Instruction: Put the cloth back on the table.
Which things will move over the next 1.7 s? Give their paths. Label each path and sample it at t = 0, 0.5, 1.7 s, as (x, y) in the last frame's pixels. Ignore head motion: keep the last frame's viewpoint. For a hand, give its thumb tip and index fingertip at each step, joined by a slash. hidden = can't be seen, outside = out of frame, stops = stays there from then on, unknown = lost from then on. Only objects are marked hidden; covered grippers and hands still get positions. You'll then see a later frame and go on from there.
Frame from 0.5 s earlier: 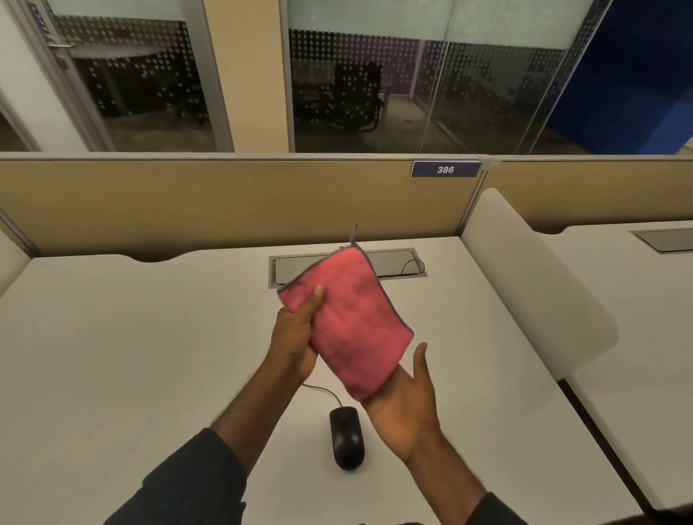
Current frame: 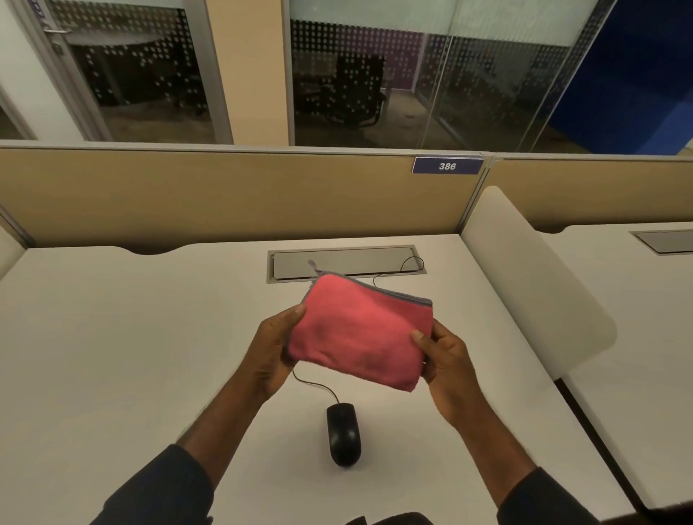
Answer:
pink cloth with gray edging: (361, 330) (414, 339) (451, 288)
left hand: (306, 304)/(320, 302) (365, 325)/(368, 320) (425, 283)/(419, 284)
right hand: (412, 331)/(404, 314) (460, 330)/(461, 307) (474, 276)/(475, 270)

